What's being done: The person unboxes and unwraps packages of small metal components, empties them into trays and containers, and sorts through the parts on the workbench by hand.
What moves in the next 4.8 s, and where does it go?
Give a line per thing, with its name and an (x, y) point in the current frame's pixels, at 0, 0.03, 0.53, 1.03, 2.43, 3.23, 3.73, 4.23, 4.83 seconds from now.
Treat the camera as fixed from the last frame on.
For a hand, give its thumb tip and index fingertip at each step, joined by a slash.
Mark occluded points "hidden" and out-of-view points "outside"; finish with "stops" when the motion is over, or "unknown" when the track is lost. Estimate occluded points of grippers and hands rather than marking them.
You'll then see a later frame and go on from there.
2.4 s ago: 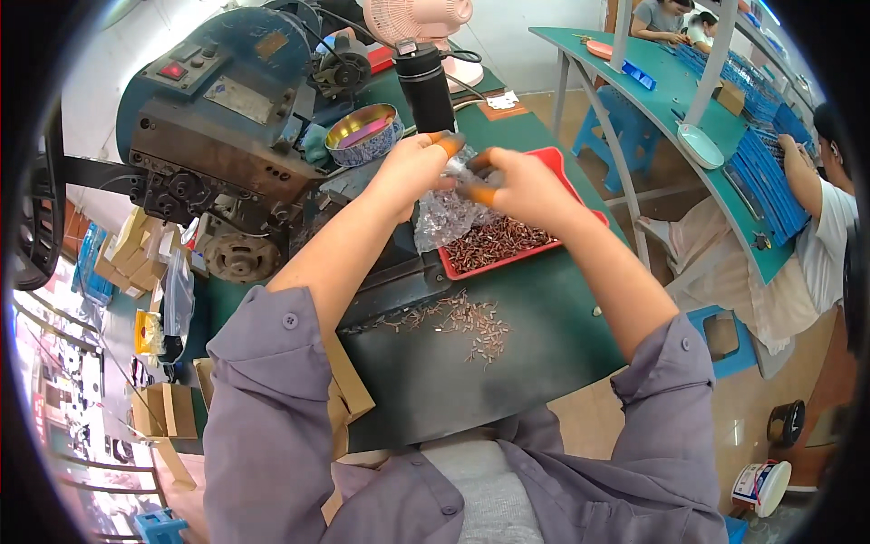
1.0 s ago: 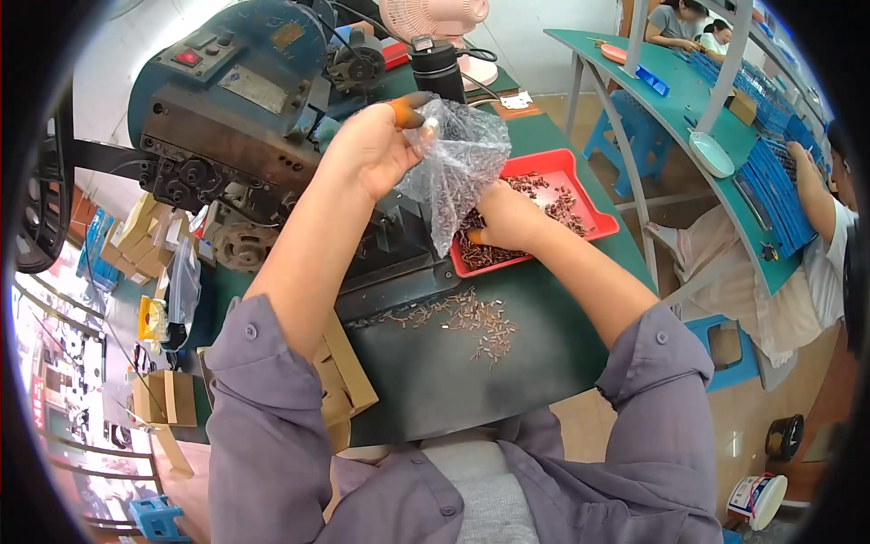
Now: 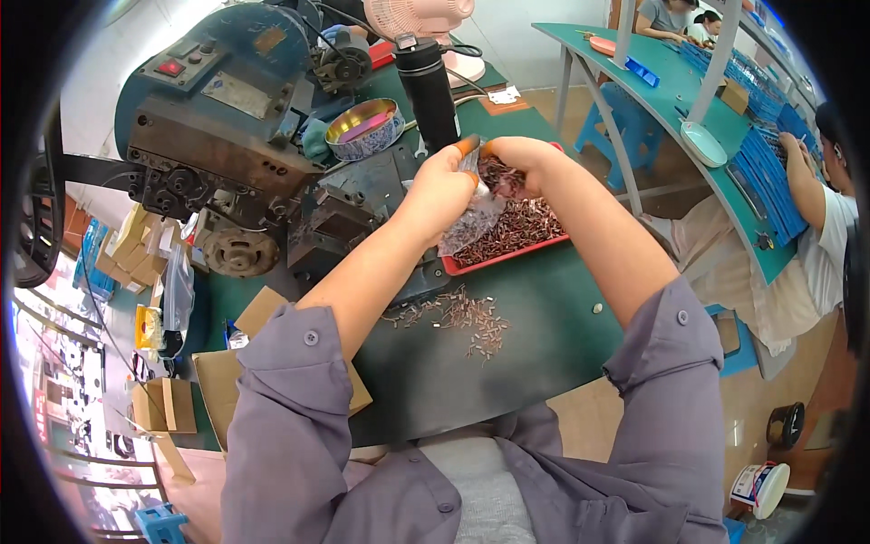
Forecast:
clear bubble wrap bag: (472, 218) (472, 218) (464, 204) (433, 159) (442, 145) (438, 154) (434, 156) (437, 165) (482, 217)
heap of small copper-red metal parts: (508, 228) (508, 228) (508, 228) (508, 228) (501, 228) (505, 222) (493, 222) (477, 234) (536, 161)
left hand: (472, 182)/(485, 146) (473, 182)/(486, 145) (448, 158)/(457, 133) (387, 90)/(406, 76) (364, 52)/(396, 39) (370, 65)/(406, 52) (370, 72)/(391, 54) (379, 89)/(404, 73) (475, 161)/(476, 136)
right hand: (477, 149)/(475, 160) (475, 152)/(472, 162) (472, 141)/(458, 152) (530, 185)/(532, 175) (488, 206)/(480, 167) (537, 223)/(525, 182) (497, 217)/(492, 165) (465, 242)/(454, 209) (531, 133)/(520, 137)

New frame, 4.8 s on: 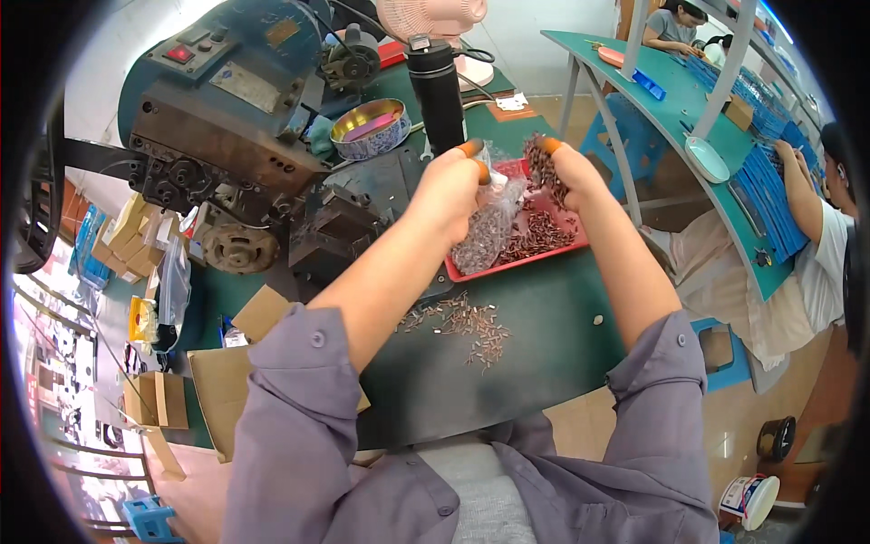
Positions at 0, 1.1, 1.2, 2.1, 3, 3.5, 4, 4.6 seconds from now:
clear bubble wrap bag: (487, 224) (475, 230) (474, 230) (470, 194) (430, 164) (439, 169) (474, 168) (490, 214)
heap of small copper-red metal parts: (542, 170) (493, 174) (487, 177) (521, 235) (474, 238) (460, 240) (513, 221) (504, 173)
left hand: (483, 168)/(485, 143) (469, 174)/(481, 146) (461, 175)/(475, 152) (443, 127)/(461, 120) (364, 83)/(399, 68) (371, 93)/(408, 76) (431, 92)/(454, 77) (470, 165)/(480, 140)
right hand: (539, 142)/(527, 146) (483, 140)/(471, 152) (481, 139)/(472, 151) (537, 205)/(568, 203) (478, 272)/(457, 199) (456, 248)/(437, 216) (496, 178)/(499, 171) (485, 149)/(484, 159)

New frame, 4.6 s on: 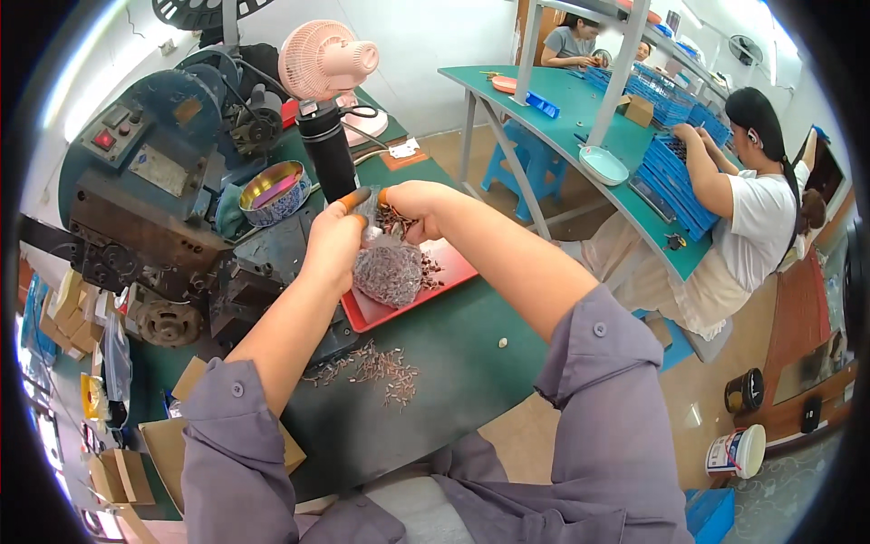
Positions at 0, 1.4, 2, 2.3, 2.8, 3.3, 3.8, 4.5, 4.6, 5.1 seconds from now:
clear bubble wrap bag: (387, 262) (381, 264) (363, 259) (370, 243) (330, 226) (318, 227) (371, 211) (423, 260) stops
red plastic tray: (415, 269) (415, 269) (415, 269) (415, 269) (413, 255) (426, 261) (525, 212) (518, 170) (514, 174) (474, 188)
heap of small copper-red metal parts: (394, 222) (416, 273) (416, 273) (416, 273) (416, 273) (380, 299) (460, 222) (427, 205) (418, 223) (379, 228)
left hand: (363, 220)/(371, 193) (347, 246)/(359, 217) (322, 250)/(334, 218) (326, 196)/(341, 170) (270, 168)/(285, 146) (253, 176)/(265, 154) (319, 143)/(334, 120) (398, 216)/(406, 189) (400, 216)/(408, 188) (397, 210)/(400, 186)
right hand: (376, 202)/(375, 212) (404, 221)/(430, 207) (363, 208)/(369, 212) (396, 199)/(394, 201) (465, 229)/(479, 220) (482, 228)/(478, 232) (602, 219)/(592, 216) (594, 169)/(596, 151) (589, 173)/(591, 150) (562, 195)/(569, 155)

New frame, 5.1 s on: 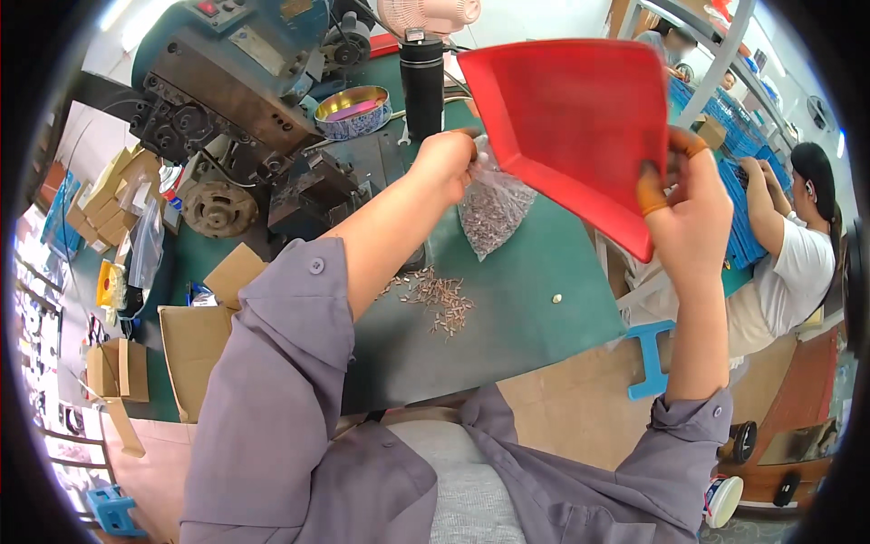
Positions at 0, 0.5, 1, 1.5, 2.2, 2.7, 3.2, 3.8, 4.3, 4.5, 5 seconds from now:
clear bubble wrap bag: (493, 204) (447, 127) (292, 213) (309, 282) (359, 305) (339, 315) (343, 316) (352, 317) (343, 321) (342, 308) (359, 357)
red plastic tray: (578, 136) (570, 203) (487, 204) (498, 202) stops
heap of small copper-red metal parts: (480, 148) (443, 148) (292, 246) (319, 281) (352, 296) (343, 306) (338, 310) (346, 311) (332, 316) (297, 322) hidden
left hand: (478, 148)/(484, 128) (388, 29)/(415, 21) (188, 155)/(235, 113) (217, 264)/(243, 194) (305, 290)/(325, 245) (276, 306)/(298, 260) (286, 302)/(305, 263) (295, 302)/(312, 266) (302, 296)/(317, 256) (293, 288)/(308, 239) (334, 287)/(346, 231)
right hand: (649, 167)/(661, 135) (638, 217)/(630, 210) (552, 199)/(556, 192) (423, 225)/(421, 214) (404, 204)/(407, 196) (425, 239)/(420, 226) (423, 245)/(420, 235) (430, 232)/(422, 223) (381, 281)/(378, 229) (391, 274)/(388, 253) (371, 293)/(360, 262)

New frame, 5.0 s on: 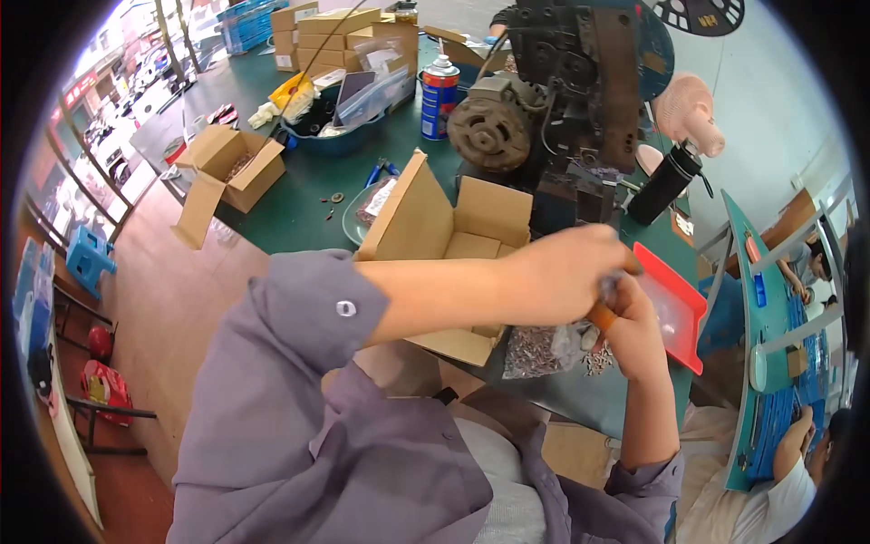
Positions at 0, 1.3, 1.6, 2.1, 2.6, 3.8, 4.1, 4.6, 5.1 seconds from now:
clear bubble wrap bag: (546, 340) (607, 339) (635, 370) (635, 361) (563, 230) (478, 267) (483, 270) stops
cardboard box with white label: (449, 252) (449, 252) (449, 252) (449, 252) (449, 252) (449, 252) (449, 252) (449, 252) (465, 259)
left hand: (594, 281)/(632, 256) (620, 309)/(641, 288) (639, 381)/(668, 352) (675, 321)/(685, 297) (508, 207)/(514, 193) (462, 312)/(465, 257) (450, 311)/(450, 291) (427, 379)/(432, 358) (403, 305)/(416, 317)
right hand: (587, 303)/(589, 276) (661, 377)/(630, 373) (648, 369)/(618, 334) (601, 456)/(551, 354) (556, 266)/(575, 223) (479, 273)/(498, 236) (490, 259)/(505, 241) (525, 233)/(552, 221) (541, 225)/(561, 211)

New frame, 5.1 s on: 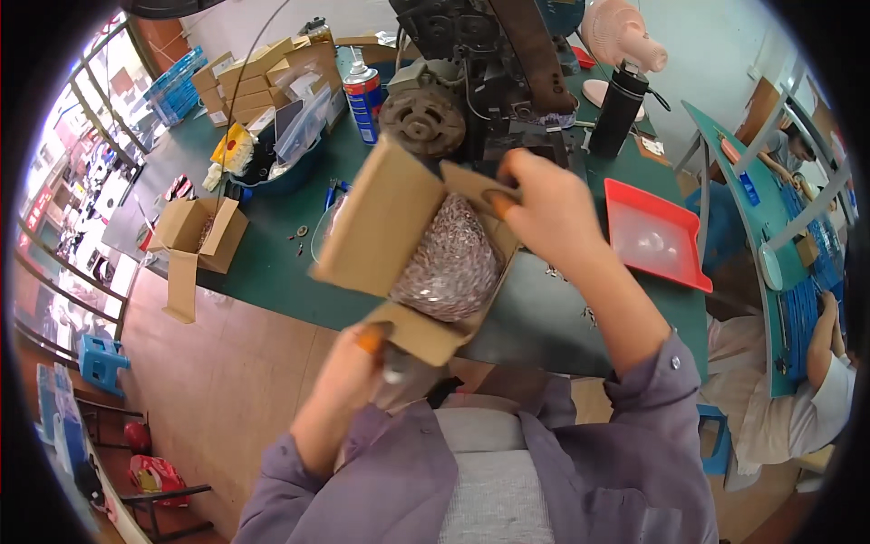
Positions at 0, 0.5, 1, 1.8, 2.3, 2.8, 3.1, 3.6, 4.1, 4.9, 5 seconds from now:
cardboard box with white label: (428, 256) (505, 280) (510, 290) (505, 292) (507, 277) (497, 279) (547, 260) (658, 153) (614, 145) stops
small labeled bag of red parts: (349, 230) (349, 230) (349, 230) (349, 230) (349, 230) (349, 230) (349, 230) (349, 230) (366, 226) (353, 215) (352, 210)
left hand: (387, 318)/(404, 324) (436, 274)/(435, 294) (458, 292)/(455, 232) (468, 348)/(483, 327) (481, 304)/(488, 272) (417, 289)/(402, 238) (408, 302)/(395, 260) (429, 318)/(431, 287) (398, 238)/(370, 222) (317, 189)/(325, 191) (314, 181)/(323, 182)
right hand: (494, 196)/(509, 175) (572, 319)/(585, 301) (542, 307)/(577, 266) (555, 352)/(554, 337) (526, 305)/(522, 264) (481, 334)/(463, 255) (527, 319)/(503, 215) (661, 182)/(653, 129) (604, 206)/(598, 202) (392, 240)/(412, 210) (407, 226)/(419, 190)

